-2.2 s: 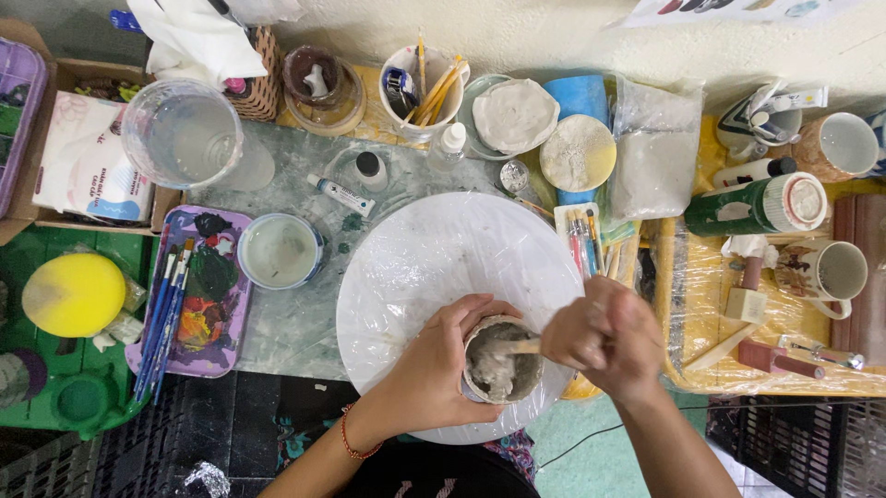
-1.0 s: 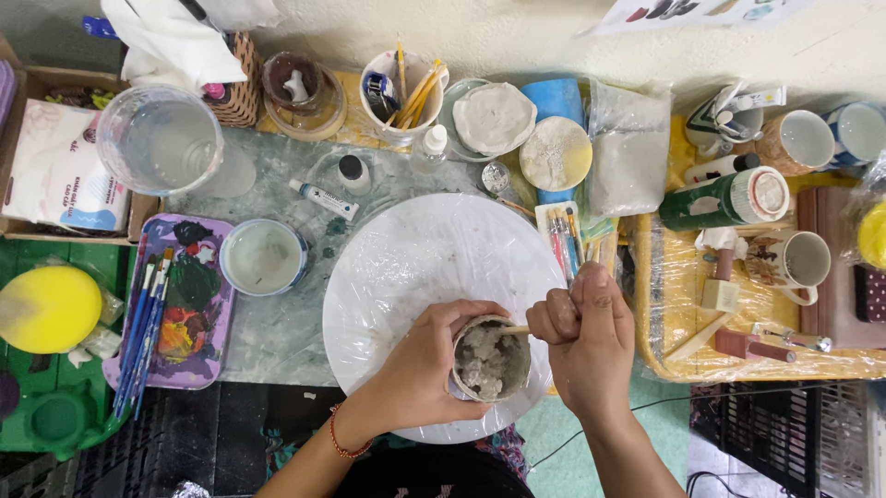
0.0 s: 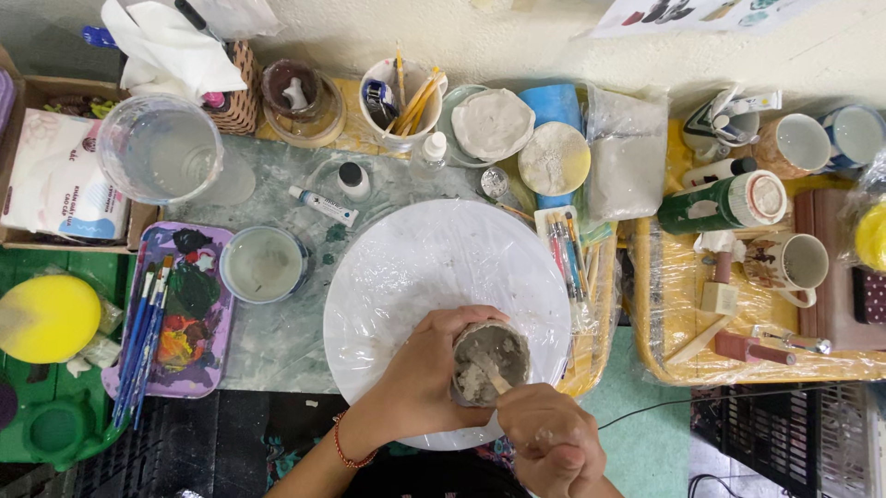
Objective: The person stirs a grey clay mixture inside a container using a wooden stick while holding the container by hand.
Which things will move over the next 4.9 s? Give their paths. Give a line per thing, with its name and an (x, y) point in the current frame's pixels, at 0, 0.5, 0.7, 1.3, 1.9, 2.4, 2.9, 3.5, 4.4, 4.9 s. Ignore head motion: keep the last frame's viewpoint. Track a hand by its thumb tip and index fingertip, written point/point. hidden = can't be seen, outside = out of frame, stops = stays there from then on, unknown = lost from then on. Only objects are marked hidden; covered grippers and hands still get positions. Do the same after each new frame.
wooden stirring stick: (500, 383) (496, 359) (521, 356) (500, 375) (500, 369) (498, 367) (500, 362) (506, 368) (478, 377) (541, 397)
left hand: (494, 413)/(498, 330) (491, 415)/(494, 327) (490, 410)/(482, 315) (488, 412)/(483, 324) (502, 406)/(472, 320) stops
right hand: (577, 459)/(531, 434) (575, 386)/(544, 393) (662, 366)/(614, 382) (584, 445)/(539, 426) (586, 429)/(549, 421) (608, 400)/(574, 406) (582, 387)/(556, 395) (626, 395)/(578, 405) (544, 438)/(517, 430) (700, 450)/(634, 447)

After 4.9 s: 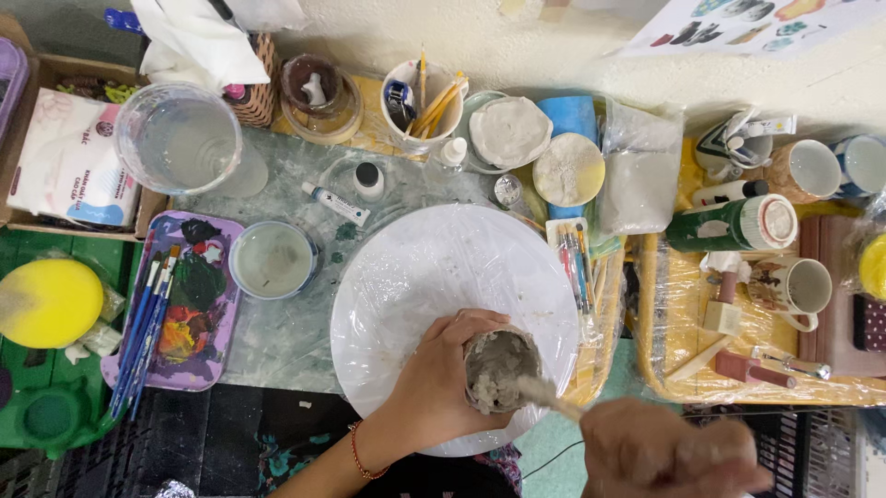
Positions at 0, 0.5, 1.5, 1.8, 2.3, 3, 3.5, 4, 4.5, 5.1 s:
wooden stirring stick: (561, 405) (542, 393) (535, 384) (521, 369) (531, 387) (550, 405) (539, 397) (517, 377) (564, 400) (579, 401)
right hand: (721, 464)/(654, 458) (642, 446)/(596, 454) (603, 402)/(572, 429) (607, 430)/(572, 431) (614, 452)/(583, 461) (577, 430)/(571, 398) (575, 421)/(554, 387) (552, 413)/(528, 376) (588, 420)/(601, 407) (595, 419)/(610, 411)

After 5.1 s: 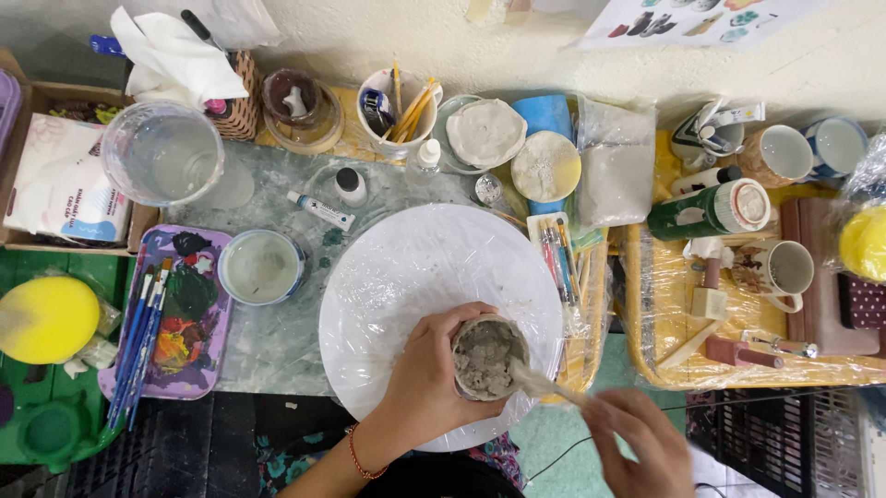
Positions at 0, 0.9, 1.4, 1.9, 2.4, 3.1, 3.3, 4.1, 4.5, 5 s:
wooden stirring stick: (565, 394) (569, 394) (544, 360) (574, 385) (572, 384) (573, 392) (541, 381) (592, 402) (569, 386) (546, 386)
left hand: (504, 401)/(472, 309) (505, 400)/(473, 309) (502, 397)/(471, 309) (500, 397)/(470, 310) (502, 398)/(473, 311) (502, 399)/(471, 311) (505, 398)/(473, 310) (507, 406)/(474, 320) (510, 402)/(475, 326) (508, 406)/(491, 334)
right hand: (582, 412)/(595, 402) (603, 422)/(589, 401) (560, 375)/(566, 369) (580, 392)/(593, 391) (585, 391)/(593, 393) (588, 402)/(598, 404) (561, 397)/(561, 388) (606, 421)/(615, 412) (588, 416)/(602, 396) (597, 434)/(572, 392)

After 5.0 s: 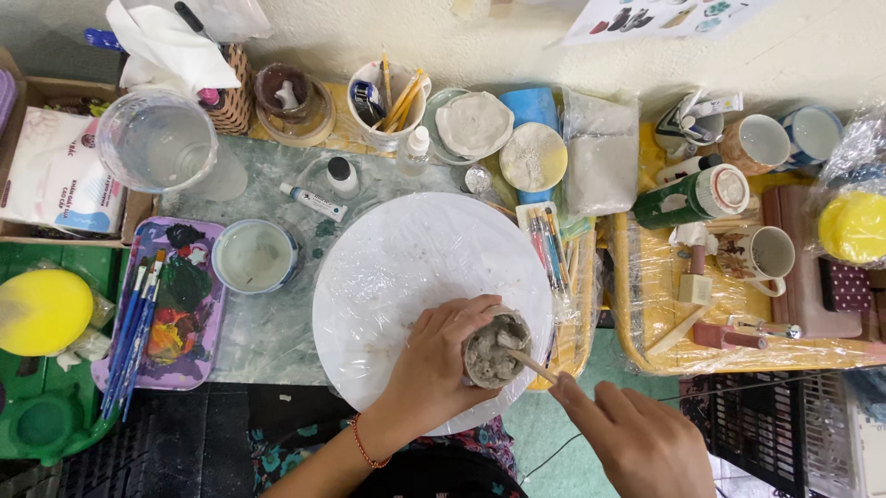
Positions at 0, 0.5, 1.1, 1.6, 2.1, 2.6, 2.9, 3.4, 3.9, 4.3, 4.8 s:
wooden stirring stick: (540, 369) (525, 358) (511, 356) (508, 342) (499, 353) (514, 350) (506, 345) (514, 352) (501, 359) (504, 355) (515, 375)
left hand: (503, 388)/(487, 314) (501, 388)/(481, 312) (500, 385)/(472, 312) (500, 384)/(473, 311) (500, 385)/(472, 313) (497, 386)/(469, 313) (494, 387)/(467, 314) (498, 386)/(468, 311) stops
right hand: (591, 414)/(566, 374) (568, 405)/(550, 365) (560, 401)/(527, 355) (554, 387)/(526, 345) (552, 396)/(527, 360) (564, 396)/(535, 353) (548, 390)/(524, 351) (570, 395)/(540, 353) (550, 398)/(526, 364) (560, 393)/(526, 354) (575, 418)/(541, 373)

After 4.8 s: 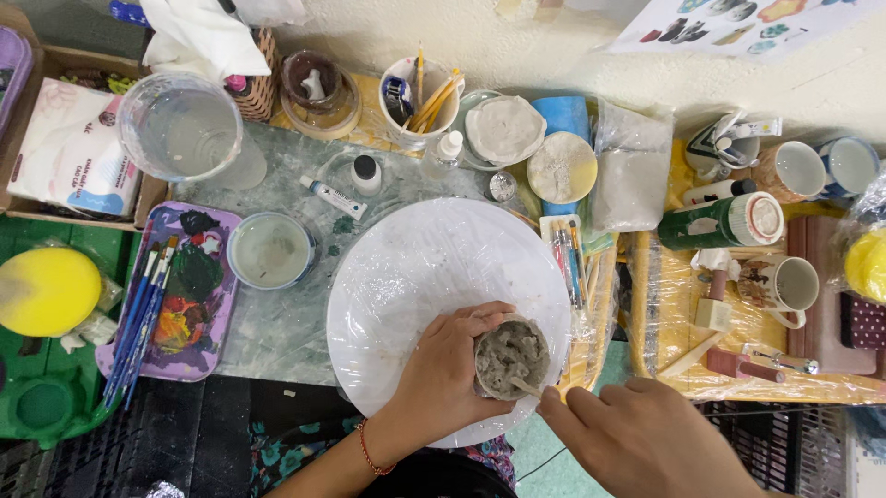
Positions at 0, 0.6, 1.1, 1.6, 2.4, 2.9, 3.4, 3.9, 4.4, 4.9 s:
wooden stirring stick: (530, 390) (519, 386) (557, 379) (503, 368) (539, 363) (537, 368) (531, 367) (536, 378) (539, 363) (512, 368)
left hand: (517, 402)/(496, 324) (522, 403)/(493, 327) (518, 399)/(494, 316) (506, 400)/(510, 307) (502, 408)/(508, 308) (503, 402)/(501, 303) (510, 401)/(497, 302) (511, 396)/(500, 301) (512, 387)/(494, 296) (512, 391)/(494, 297)
right hand: (591, 440)/(557, 390) (554, 426)/(540, 393) (584, 386)/(576, 385) (559, 426)/(536, 434) (655, 383)/(617, 401) (643, 468)/(597, 464) (620, 436)/(586, 444) (626, 440)/(590, 453) (662, 391)/(626, 416) (587, 445)/(567, 449)

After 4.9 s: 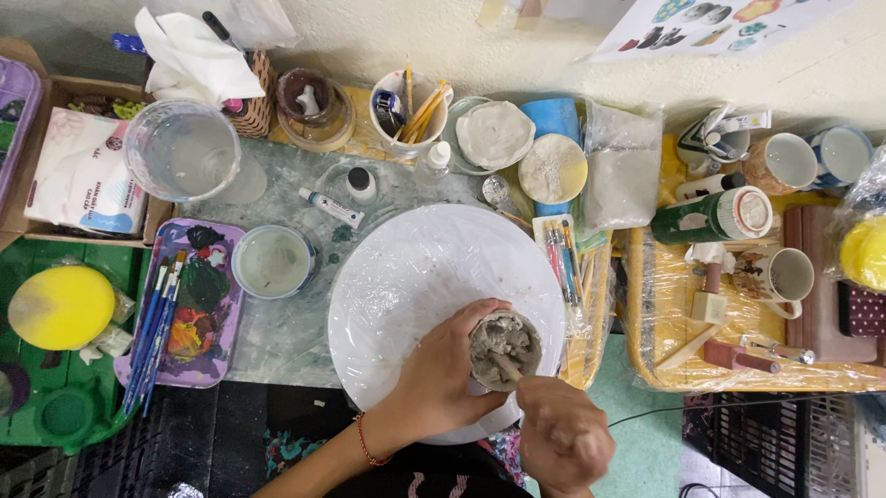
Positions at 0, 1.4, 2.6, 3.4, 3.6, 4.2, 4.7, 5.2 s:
wooden stirring stick: (511, 371) (499, 354) (519, 329) (519, 347) (519, 357) (558, 353) (525, 322) (522, 340)
left hand: (510, 394)/(488, 303) (514, 397)/(494, 302) (515, 380)/(494, 276) (513, 407)/(504, 320) (516, 405)/(505, 313) (512, 401)/(513, 306) (504, 407)/(512, 320) (506, 406)/(510, 317)
right hand: (584, 444)/(567, 449) (552, 407)/(547, 411) (576, 362)/(573, 370) (592, 366)/(584, 378) (595, 391)/(576, 397) (624, 385)/(602, 384) (616, 311)/(605, 336) (627, 313)/(610, 339)

